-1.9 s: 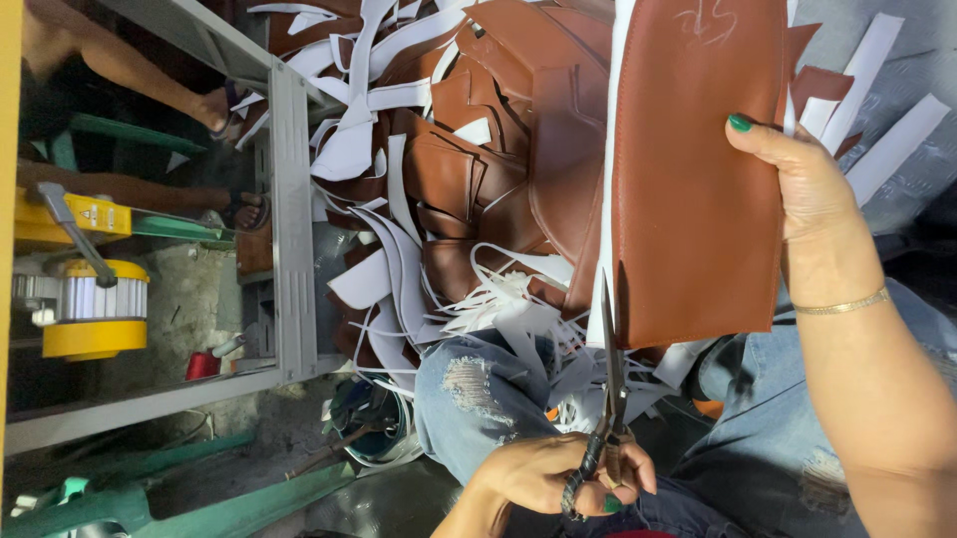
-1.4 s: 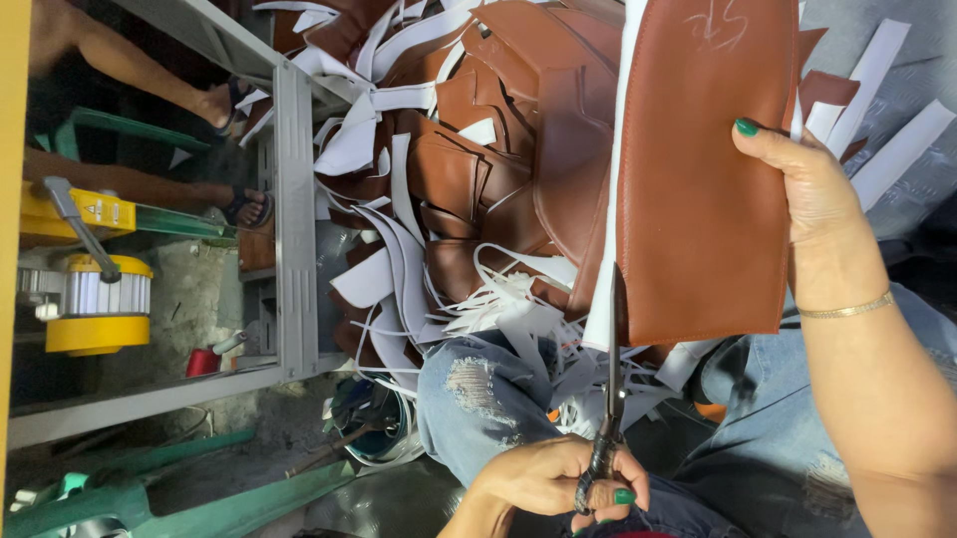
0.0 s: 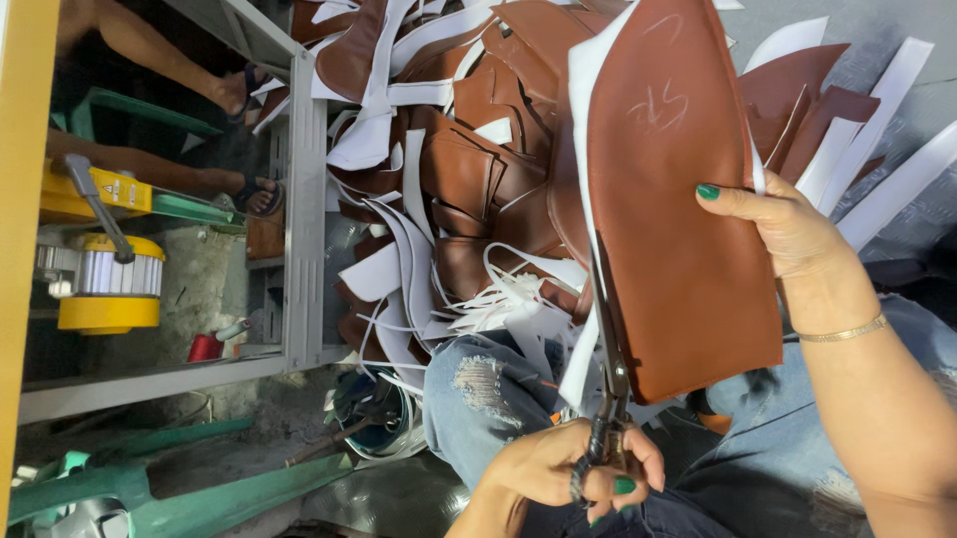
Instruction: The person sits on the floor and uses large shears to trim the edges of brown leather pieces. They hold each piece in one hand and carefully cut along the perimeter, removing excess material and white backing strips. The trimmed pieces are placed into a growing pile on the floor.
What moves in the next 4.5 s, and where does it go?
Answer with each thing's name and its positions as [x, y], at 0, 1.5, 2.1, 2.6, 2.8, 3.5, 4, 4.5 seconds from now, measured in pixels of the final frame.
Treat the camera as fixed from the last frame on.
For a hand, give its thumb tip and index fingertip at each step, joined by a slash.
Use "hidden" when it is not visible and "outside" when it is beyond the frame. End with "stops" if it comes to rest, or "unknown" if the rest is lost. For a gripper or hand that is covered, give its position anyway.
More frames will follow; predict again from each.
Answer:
large metal shears: [615, 381] [592, 359] [595, 362] [591, 359] [588, 359] [576, 354] [579, 380] [582, 381]
pointed brown leather piece marked SR: [676, 202] [657, 223] [653, 227] [656, 231] [658, 243] [651, 253] [659, 262] [663, 271]
left hand: [616, 491]/[646, 483] [609, 459]/[641, 447] [617, 460]/[648, 446] [612, 454]/[638, 452] [608, 459]/[635, 449] [584, 463]/[634, 438] [590, 491]/[621, 482] [600, 494]/[622, 487]
right hand: [704, 201]/[683, 157] [687, 234]/[660, 197] [688, 245]/[659, 205] [692, 245]/[663, 204] [690, 258]/[658, 214] [688, 274]/[656, 238] [698, 287]/[660, 239] [711, 285]/[669, 244]

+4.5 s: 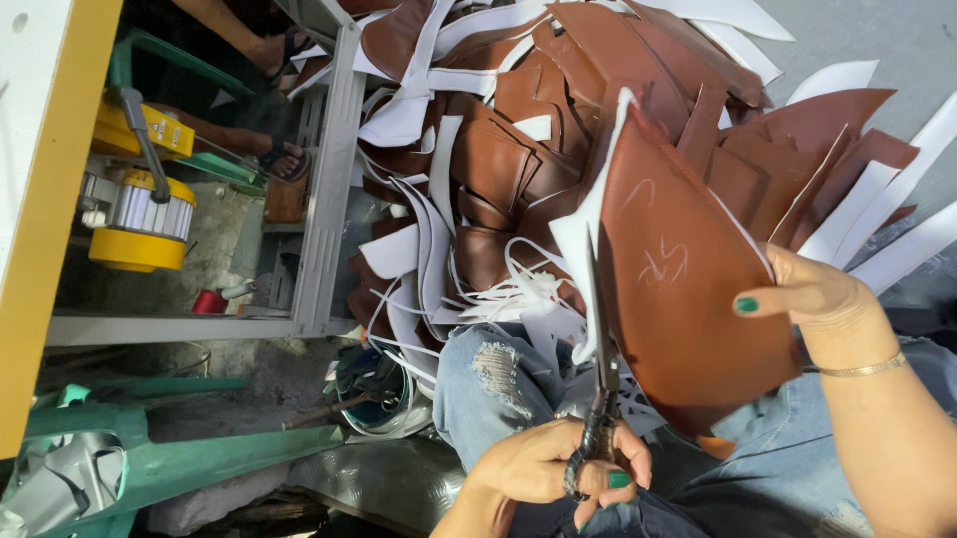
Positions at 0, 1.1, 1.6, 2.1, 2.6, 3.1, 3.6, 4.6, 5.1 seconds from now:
large metal shears: [606, 377] [633, 396] [624, 390] [642, 386] [641, 393] [640, 378] [642, 376] [633, 372] [628, 370]
pointed brown leather piece marked SR: [691, 281] [701, 297] [701, 302] [703, 310] [699, 314] [697, 318] [688, 328] [685, 349] [688, 361]
left hand: [615, 488]/[635, 484] [633, 507]/[646, 510] [624, 495]/[651, 490] [648, 492]/[675, 485] [646, 498]/[666, 499] [648, 485]/[668, 483] [646, 483]/[658, 485] [633, 481]/[666, 476] [643, 475]/[660, 472]
right hand: [739, 300]/[699, 255] [722, 274]/[701, 264] [727, 294]/[712, 284] [704, 277]/[697, 284] [701, 292]/[694, 295] [700, 300]/[696, 299] [684, 308]/[695, 314] [675, 330]/[679, 332] [679, 343]/[701, 337]

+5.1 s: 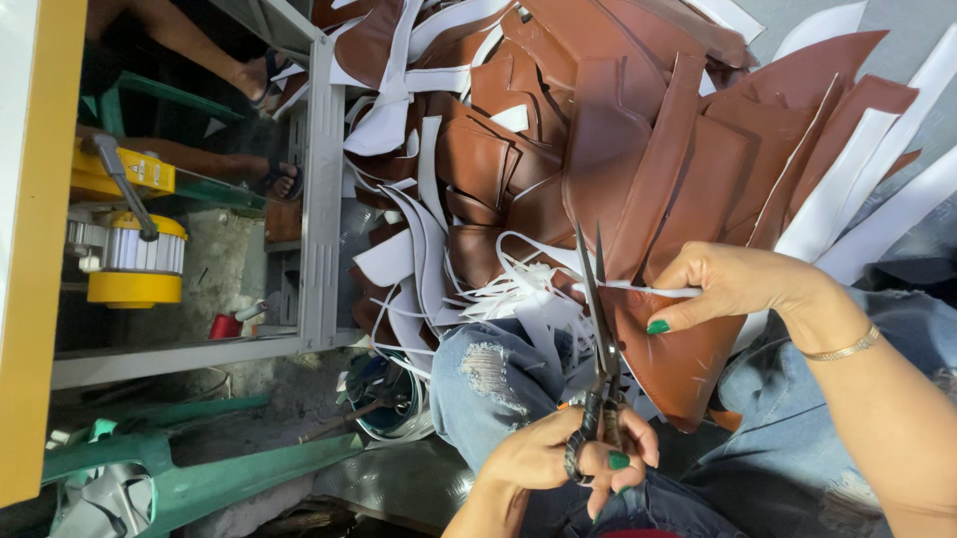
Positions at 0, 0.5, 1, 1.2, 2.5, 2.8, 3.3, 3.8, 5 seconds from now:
large metal shears: [606, 363] [544, 297] [507, 190] [519, 225] [617, 364] [622, 368] [630, 379] [631, 381] [619, 379]
pointed brown leather piece marked SR: [673, 347] [671, 368] [591, 182] [640, 178] [694, 150] [698, 154] [697, 158] [701, 143] [689, 154]
left hand: [624, 468]/[645, 463] [608, 338]/[608, 349] [559, 173]/[573, 176] [595, 223]/[603, 226] [610, 472]/[657, 455] [611, 483]/[659, 470] [644, 488]/[664, 489] [631, 500]/[664, 487] [613, 489]/[648, 481]
right hand: [662, 330]/[685, 321] [652, 344]/[650, 332] [646, 270]/[625, 313] [693, 161]/[663, 152] [721, 166]/[734, 92] [721, 170]/[730, 98] [727, 167]/[733, 100] [733, 169]/[730, 101] [742, 157]/[729, 101]

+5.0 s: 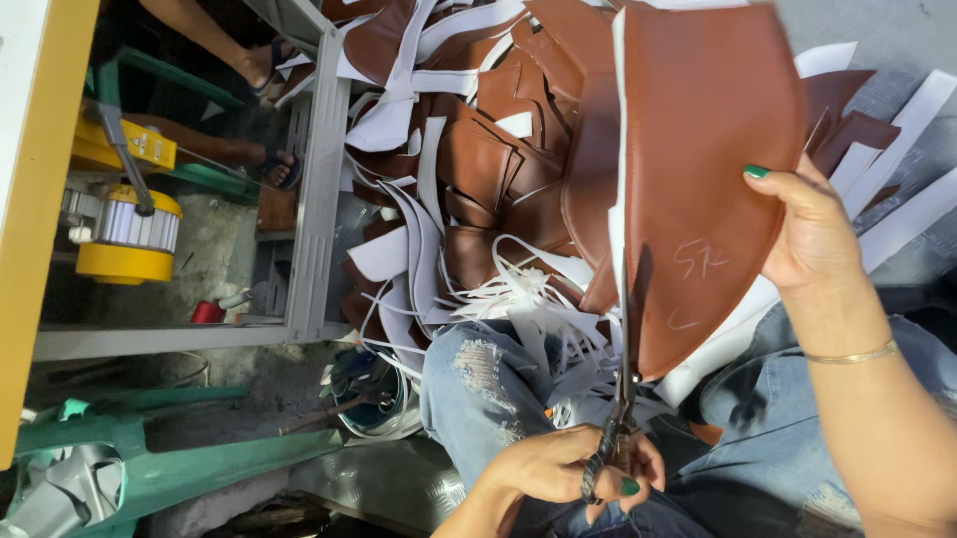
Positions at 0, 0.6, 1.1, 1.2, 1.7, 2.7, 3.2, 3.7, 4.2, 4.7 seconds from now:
large metal shears: [624, 389] [632, 390] [623, 372] [623, 372] [618, 363] [618, 392] [612, 374] [615, 369] [606, 348] [601, 342]
pointed brown leather piece marked SR: [703, 172] [699, 183] [673, 205] [673, 205] [658, 222] [695, 217] [688, 226] [675, 235] [658, 248] [647, 262]
left hand: [615, 498]/[648, 491] [632, 503]/[646, 507] [635, 476]/[648, 484] [635, 481]/[649, 488] [631, 466]/[647, 475] [618, 490]/[643, 481] [617, 481]/[646, 474] [622, 472]/[645, 467] [611, 453]/[645, 448] [606, 458]/[644, 448]
right hand: [755, 178]/[744, 124] [757, 177]/[743, 128] [727, 202]/[710, 144] [728, 203]/[708, 146] [713, 221]/[694, 164] [719, 228]/[701, 185] [707, 238]/[690, 193] [696, 246]/[680, 203] [683, 264]/[666, 213] [676, 274]/[656, 225]

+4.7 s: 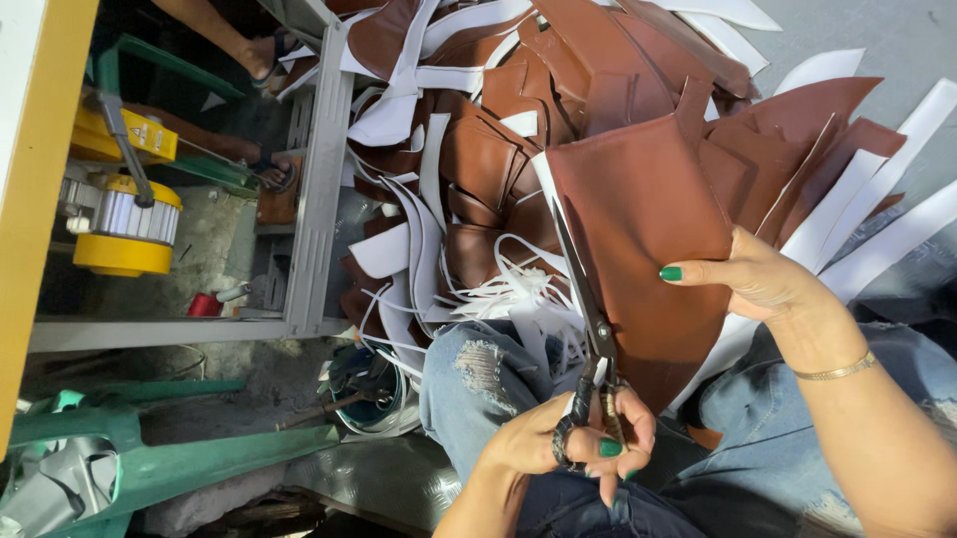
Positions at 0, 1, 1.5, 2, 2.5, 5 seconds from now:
large metal shears: [600, 341] [581, 332] [567, 325] [564, 324] [534, 316] [395, 101]
pointed brown leather piece marked SR: [646, 262] [641, 274] [637, 287] [638, 287] [651, 288] [725, 202]
left hand: [603, 456]/[641, 447] [590, 449]/[627, 439] [585, 437]/[616, 429] [569, 436]/[614, 426] [565, 398]/[584, 404] [435, 127]/[437, 128]
right hand: [675, 274]/[656, 224] [676, 292]/[648, 231] [671, 304]/[639, 254] [671, 309]/[637, 259] [685, 309]/[646, 248] unknown

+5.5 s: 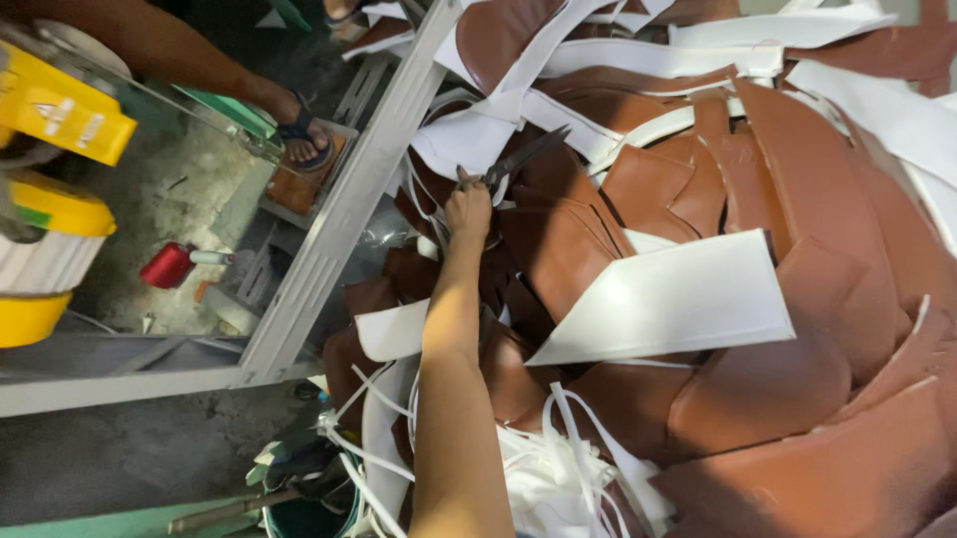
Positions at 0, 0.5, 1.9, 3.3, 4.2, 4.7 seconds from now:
large metal shears: [505, 166] [513, 125] outside outside outside outside
brown leather piece with wide white backing edges: [464, 143] [477, 189] outside outside outside outside
left hand: [478, 183]/[473, 172] [473, 144]/[477, 134] outside outside outside outside

